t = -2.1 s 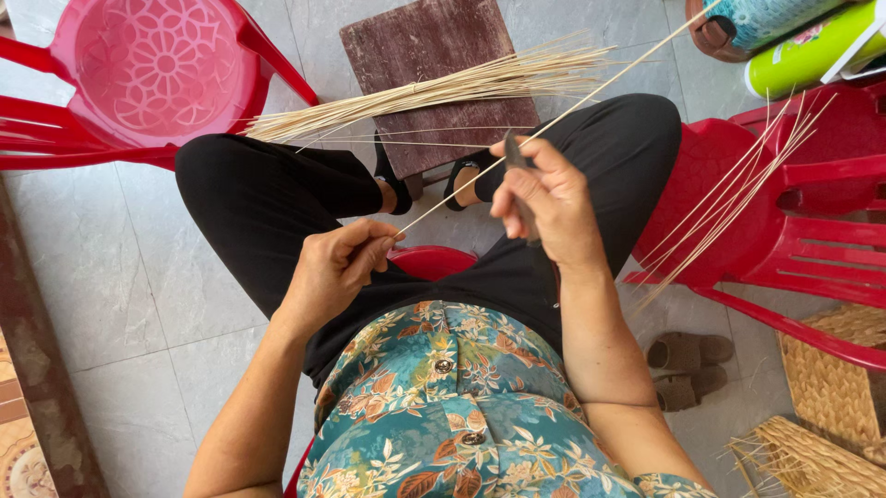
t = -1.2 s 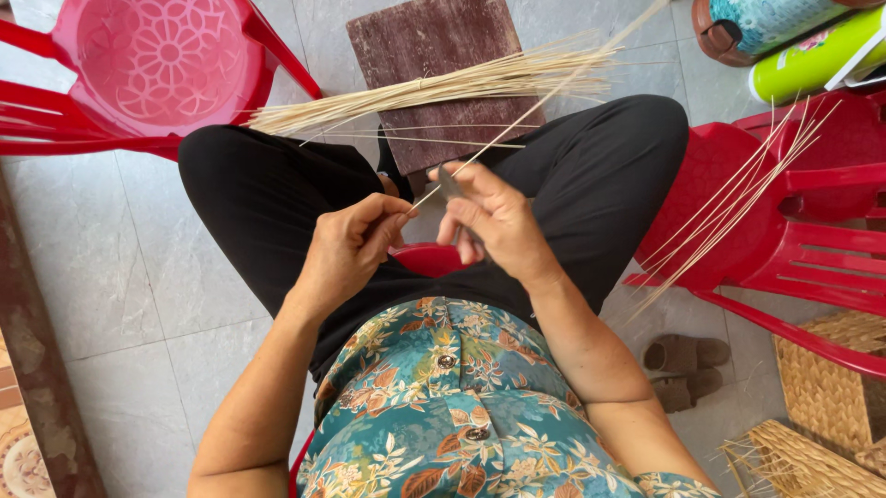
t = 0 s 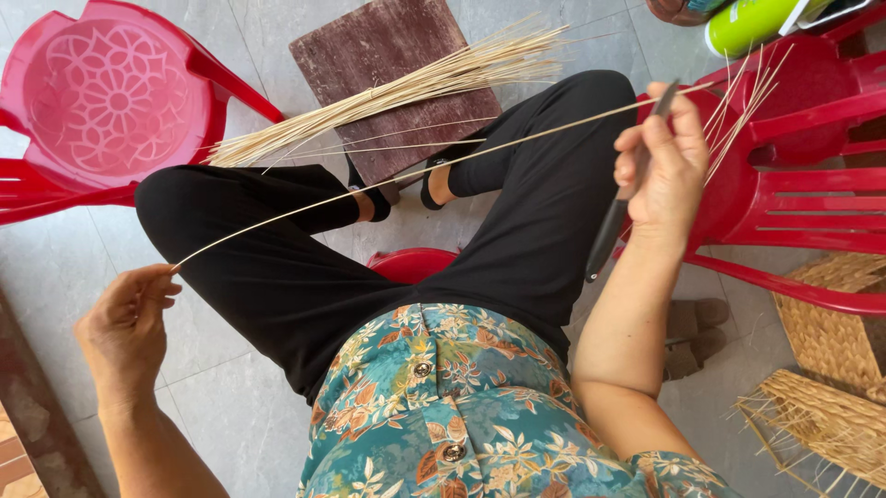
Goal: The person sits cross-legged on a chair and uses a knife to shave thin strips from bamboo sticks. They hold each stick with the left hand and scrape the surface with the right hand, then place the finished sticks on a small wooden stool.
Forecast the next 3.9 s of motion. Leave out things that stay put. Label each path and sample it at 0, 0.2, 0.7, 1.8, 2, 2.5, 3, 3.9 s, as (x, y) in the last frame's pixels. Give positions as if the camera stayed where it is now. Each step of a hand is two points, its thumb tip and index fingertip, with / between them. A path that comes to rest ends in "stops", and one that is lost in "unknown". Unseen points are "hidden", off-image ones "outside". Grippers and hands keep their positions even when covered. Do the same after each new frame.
knife with dark handle: (631, 183) (659, 183) (552, 210) (684, 250) (599, 212) (480, 225) (493, 205) (539, 177)
thin bamboo stick: (440, 165) (190, 187) (566, 118) hidden hidden hidden hidden hidden
thin bamboo stick: (381, 148) (381, 148) (381, 148) (381, 148) (381, 148) (395, 136) (431, 169) (389, 217)
left hand: (168, 267)/(173, 262) (150, 258)/(162, 258) (473, 234)/(480, 230) (386, 156)/(379, 138) (385, 155)/(375, 145) (403, 129)/(399, 127) (448, 160)/(452, 150) (320, 270)/(321, 264)
right hand: (657, 115)/(660, 89) (693, 116)/(698, 87) (533, 162)/(522, 143) (698, 189)/(690, 178) (604, 151)/(584, 144) (470, 182)/(447, 179) (492, 159)/(491, 124) (533, 131)/(522, 110)

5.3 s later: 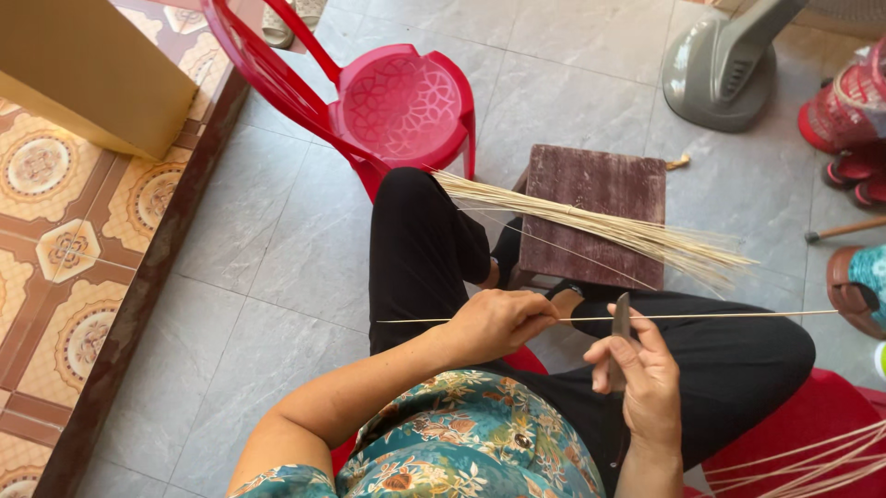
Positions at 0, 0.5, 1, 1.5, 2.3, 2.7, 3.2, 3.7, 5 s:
knife with dark handle: (619, 376) (727, 397) (619, 375) (743, 401) (726, 398) (622, 371) (685, 386) (669, 376) (622, 354)
thin bamboo stick: (606, 318) (562, 299) (602, 312) (534, 306) (550, 323) (545, 316) (562, 325) (516, 294) (563, 310)
left hand: (552, 324)/(552, 315) (520, 305)/(517, 296) (558, 326)/(552, 319) (507, 309)/(505, 305) (521, 322)/(519, 319) (556, 319)/(552, 321) (533, 327)/(530, 326) (542, 295)/(536, 294) (532, 310)/(528, 316)
right hand: (618, 339)/(613, 310) (763, 353)/(767, 338) (614, 336)/(612, 307) (778, 357)/(794, 335) (754, 357)/(757, 345) (615, 351)/(613, 311) (702, 347)/(704, 320) (666, 349)/(677, 306) (623, 327)/(615, 301)

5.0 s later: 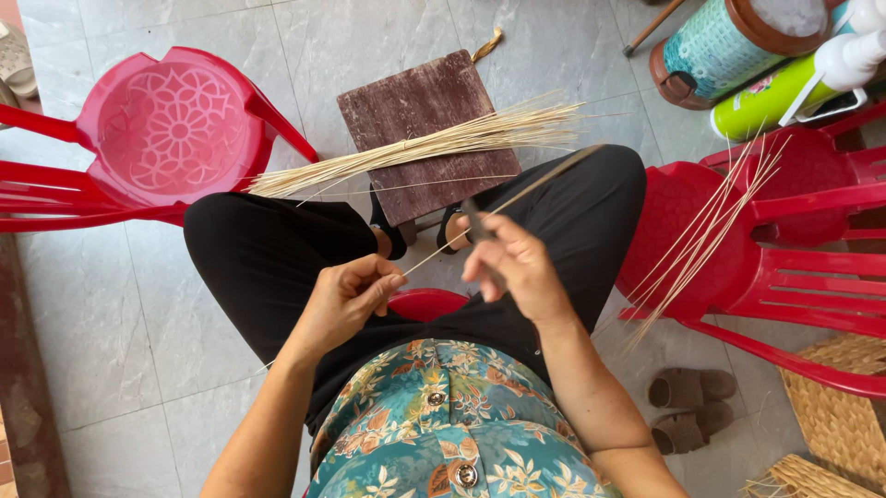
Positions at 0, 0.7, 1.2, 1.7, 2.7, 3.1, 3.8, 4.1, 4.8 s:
knife with dark handle: (496, 266) (528, 273) (455, 305) (473, 284) (565, 245) (450, 289) (553, 249) (456, 296) (561, 250)
thin bamboo stick: (426, 259) (288, 246) (343, 230) (388, 305) (317, 311) (418, 264) (378, 283) (442, 257) (337, 275)
left hand: (399, 278)/(402, 283) (280, 212)/(288, 204) (341, 234)/(332, 230) (383, 263)/(393, 244) (336, 290)/(355, 296) (405, 283)/(421, 290) (374, 294)/(388, 298) (410, 289)/(429, 305) (333, 279)/(353, 297)
right hand: (482, 243)/(466, 222) (518, 231)/(500, 218) (434, 287)/(404, 254) (454, 261)/(430, 238) (556, 201)/(551, 171) (433, 277)/(417, 251) (540, 212)/(535, 181) (444, 281)/(425, 255) (554, 204)/(546, 176)

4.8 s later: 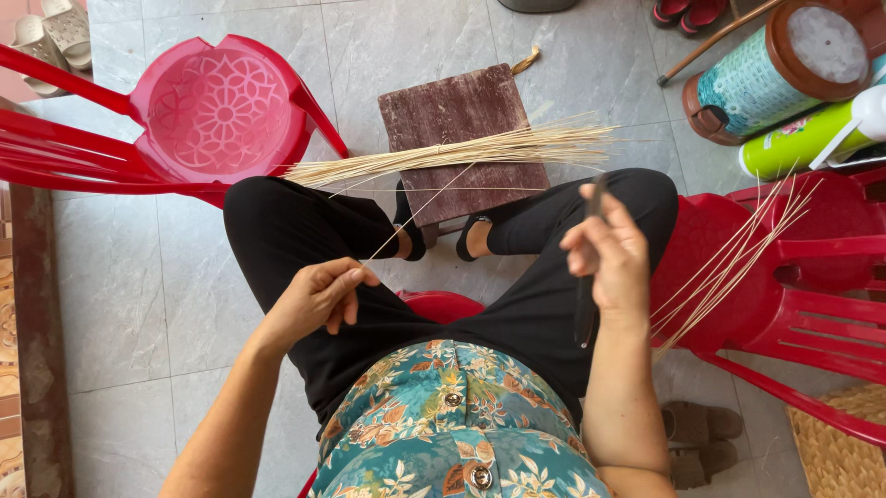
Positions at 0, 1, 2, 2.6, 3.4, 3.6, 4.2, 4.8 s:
knife with dark handle: (590, 263) (601, 263) (535, 274) (546, 278) (601, 258) (599, 262) (519, 274) (601, 262)
thin bamboo stick: (367, 263) (399, 254) (455, 257) (452, 228) (450, 243) (368, 256) (451, 254) (381, 236)
left hand: (364, 266)/(379, 286) (373, 272)/(385, 292) (411, 281)/(422, 292) (397, 270)/(412, 281) (372, 279)/(384, 294) (366, 258)/(383, 270) (416, 275)/(428, 286) (359, 264)/(379, 268)
right hand: (588, 216)/(581, 189) (603, 218)/(601, 188) (521, 244)/(510, 221) (532, 252)/(524, 213) (607, 214)/(602, 192) (599, 218)/(592, 193) (504, 244)/(492, 223) (606, 217)/(596, 201)

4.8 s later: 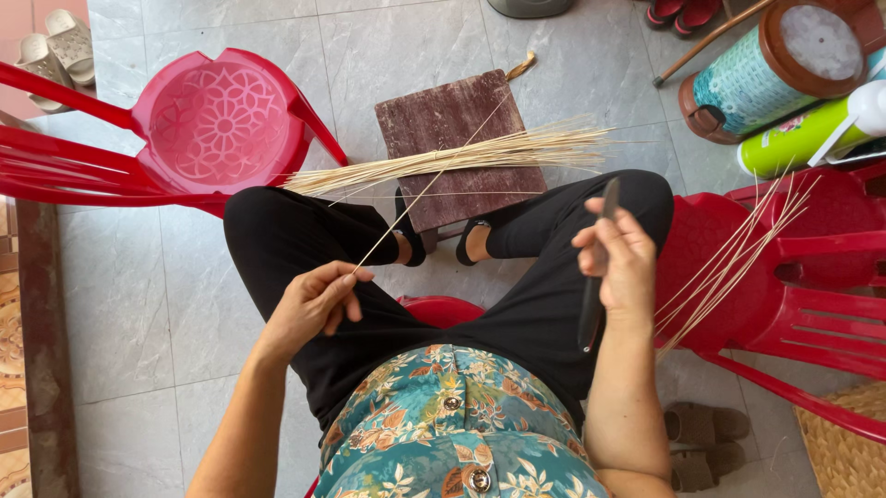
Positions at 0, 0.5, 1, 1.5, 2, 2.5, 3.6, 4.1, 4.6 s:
knife with dark handle: (598, 264) (517, 283) (735, 274) (746, 308) (727, 300) (546, 284) (645, 270) (673, 279) (528, 282)
thin bamboo stick: (379, 242) (536, 206) (731, 250) (728, 294) hidden hidden hidden hidden hidden
thin bamboo stick: (442, 194) (442, 194) (442, 194) (442, 194) (444, 200) (437, 220) (471, 253) (435, 215) (488, 223)
left hand: (358, 270)/(378, 274) (477, 272)/(485, 283) (454, 257)/(454, 247) (443, 213)/(444, 187) (433, 195)/(429, 191) (471, 203)/(475, 201) (326, 290)/(334, 284) (344, 274)/(353, 273) (378, 285)/(388, 290)
right hand: (602, 219)/(592, 204) (491, 250)/(482, 248) (748, 226)/(742, 221) (736, 282)/(732, 286) (740, 247)/(725, 247) (536, 260)/(527, 227) (657, 229)/(653, 213) (692, 236)/(691, 219) (516, 269)/(536, 209)

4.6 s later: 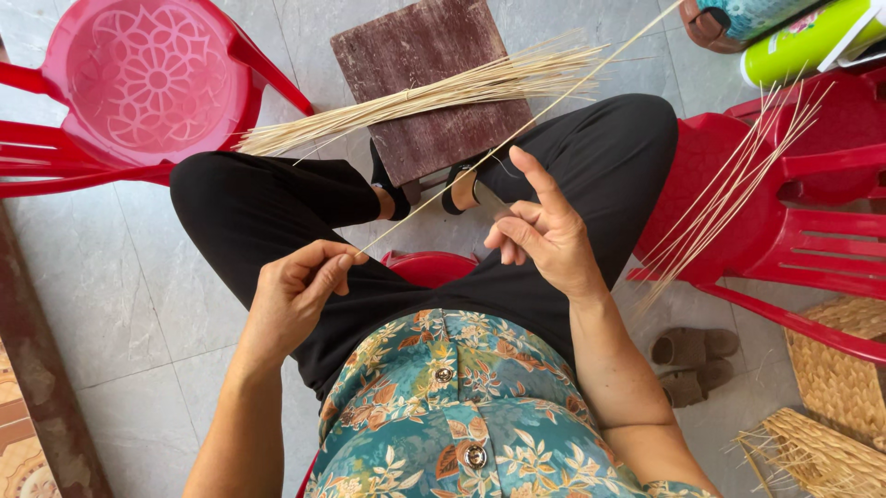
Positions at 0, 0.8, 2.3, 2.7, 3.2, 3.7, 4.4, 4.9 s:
knife with dark handle: (515, 235) (580, 194) (464, 247) (531, 221) (635, 208) (660, 220) (544, 214) (671, 217)
thin bamboo stick: (464, 174) (462, 182) (423, 230) (415, 224) (420, 233) (388, 219) (431, 222) (393, 236)
left hand: (349, 256)/(361, 259) (348, 262)/(360, 265) (383, 261)/(389, 255) (358, 262)/(360, 254) (338, 271)/(342, 266) (330, 256)/(336, 253) (363, 264)/(366, 258) (324, 264)/(326, 256)
right hand: (501, 222)/(519, 151) (572, 165)/(587, 121) (456, 232)/(442, 199) (517, 186)/(513, 157) (645, 161)/(649, 135) (672, 169)/(677, 142) (533, 184)/(530, 159) (691, 165)/(699, 142)

